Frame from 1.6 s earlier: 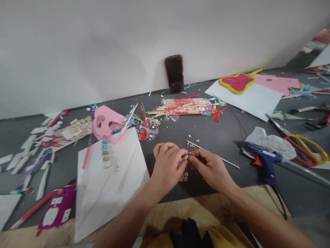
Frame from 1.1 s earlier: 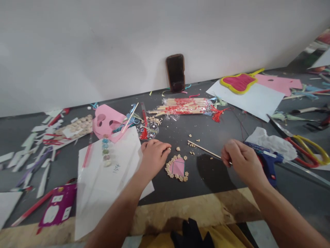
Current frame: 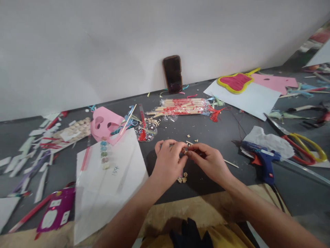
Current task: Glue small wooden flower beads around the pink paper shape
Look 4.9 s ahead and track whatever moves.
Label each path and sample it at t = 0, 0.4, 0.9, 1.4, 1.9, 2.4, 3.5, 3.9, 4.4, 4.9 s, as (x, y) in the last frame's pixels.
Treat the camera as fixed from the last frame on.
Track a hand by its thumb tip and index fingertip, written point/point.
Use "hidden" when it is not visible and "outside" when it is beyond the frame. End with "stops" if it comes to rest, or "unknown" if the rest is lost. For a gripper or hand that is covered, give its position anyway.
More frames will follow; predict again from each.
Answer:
left hand: (184, 154)/(187, 147) (186, 156)/(187, 154) (184, 158)/(186, 149) (176, 148)/(179, 146) (185, 157)/(185, 158) (187, 161)/(191, 160) (186, 163)/(189, 164) (162, 155)/(164, 155) (167, 165)/(168, 162) (167, 165)/(168, 160)
right hand: (189, 152)/(186, 150) (198, 146)/(198, 154) (195, 153)/(192, 154) (205, 147)/(210, 162) (204, 155)/(199, 154) (193, 159)/(192, 162) (277, 173)/(271, 162) (223, 157)/(219, 148) (198, 158)/(194, 155) (188, 164)/(185, 161)

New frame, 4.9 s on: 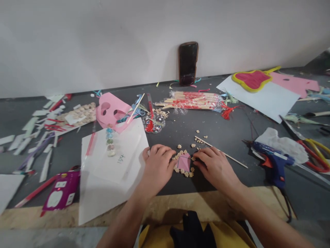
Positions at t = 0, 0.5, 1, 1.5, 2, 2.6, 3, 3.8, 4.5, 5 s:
left hand: (174, 159)/(176, 154) (176, 156)/(176, 156) (177, 157)/(177, 153) (177, 155)/(177, 153) (178, 156)/(178, 154) (176, 156)/(179, 152) (176, 157)/(178, 152) (185, 158)/(188, 150) (181, 156)/(180, 150) (180, 157)/(181, 152)
right hand: (196, 160)/(193, 157) (191, 156)/(188, 156) (189, 156)/(186, 154) (191, 157)/(188, 155) (192, 156)/(190, 154) (187, 155)/(182, 151) (186, 150)/(182, 145) (197, 155)/(193, 154) (190, 156)/(189, 153) (187, 153)/(185, 151)

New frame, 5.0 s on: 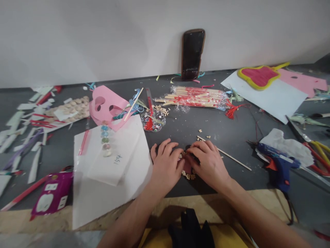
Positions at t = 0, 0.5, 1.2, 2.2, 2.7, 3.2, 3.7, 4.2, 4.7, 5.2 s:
left hand: (181, 158)/(183, 152) (186, 156)/(188, 150) (191, 157)/(193, 155) (174, 171)/(174, 164) (187, 180)/(184, 170) (194, 185)/(185, 168) stops
right hand: (189, 154)/(187, 151) (197, 146)/(196, 144) (201, 157)/(200, 155) (197, 158)/(196, 155) (200, 172)/(194, 168) (198, 163)/(195, 162) (197, 174)/(195, 170) (198, 169)/(195, 167) (195, 175)/(195, 171) (193, 177)/(192, 176)

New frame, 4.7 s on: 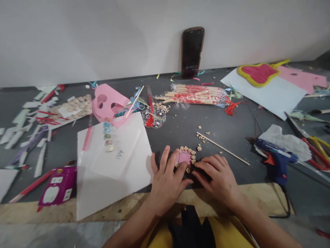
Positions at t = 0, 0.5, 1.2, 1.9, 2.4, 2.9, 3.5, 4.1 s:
small wooden flower bead: (199, 148) (199, 148) (199, 148) (199, 148) (198, 164) (204, 157) (200, 161) hidden
left hand: (192, 178)/(186, 163) (192, 178)/(186, 163) (193, 179)/(186, 163) (184, 176)/(179, 160) (175, 172)/(178, 165) (186, 170)/(188, 164) (178, 156)/(183, 148) (170, 156)/(177, 149)
right hand: (195, 169)/(194, 165) (192, 171)/(191, 171) (196, 171)/(195, 168) (201, 150)/(200, 147) (202, 166)/(199, 164) (208, 159)/(205, 157) (203, 163)/(202, 161) (197, 153)/(194, 151)

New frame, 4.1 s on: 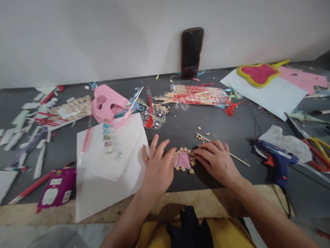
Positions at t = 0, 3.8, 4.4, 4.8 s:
blue hot glue gun: (277, 157) (277, 156) (322, 163) outside
pink paper shape edged with flower beads: (183, 160) (189, 167) stops
left hand: (170, 157)/(177, 151) (178, 187)/(175, 176) (249, 156)/(248, 133) (258, 158)/(261, 154)
right hand: (197, 154)/(193, 153) (280, 165)/(297, 163) outside outside

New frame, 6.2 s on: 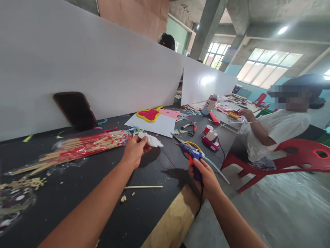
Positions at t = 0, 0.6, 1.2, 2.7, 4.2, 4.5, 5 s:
blue hot glue gun: (194, 156) (196, 159) (163, 194) (115, 197) (113, 204) stops
crumpled white tissue: (151, 140) (161, 148) stops
left hand: (151, 136)/(149, 137) (142, 146)/(145, 139) (34, 216)/(46, 180) outside/(47, 247) outside/(62, 240) outside/(61, 241) outside/(60, 242)
right hand: (193, 158)/(193, 161) (196, 164)/(194, 162) (164, 207)/(160, 196) (111, 207)/(118, 187) (110, 218)/(114, 209) (111, 220)/(114, 208) (111, 221)/(114, 202)

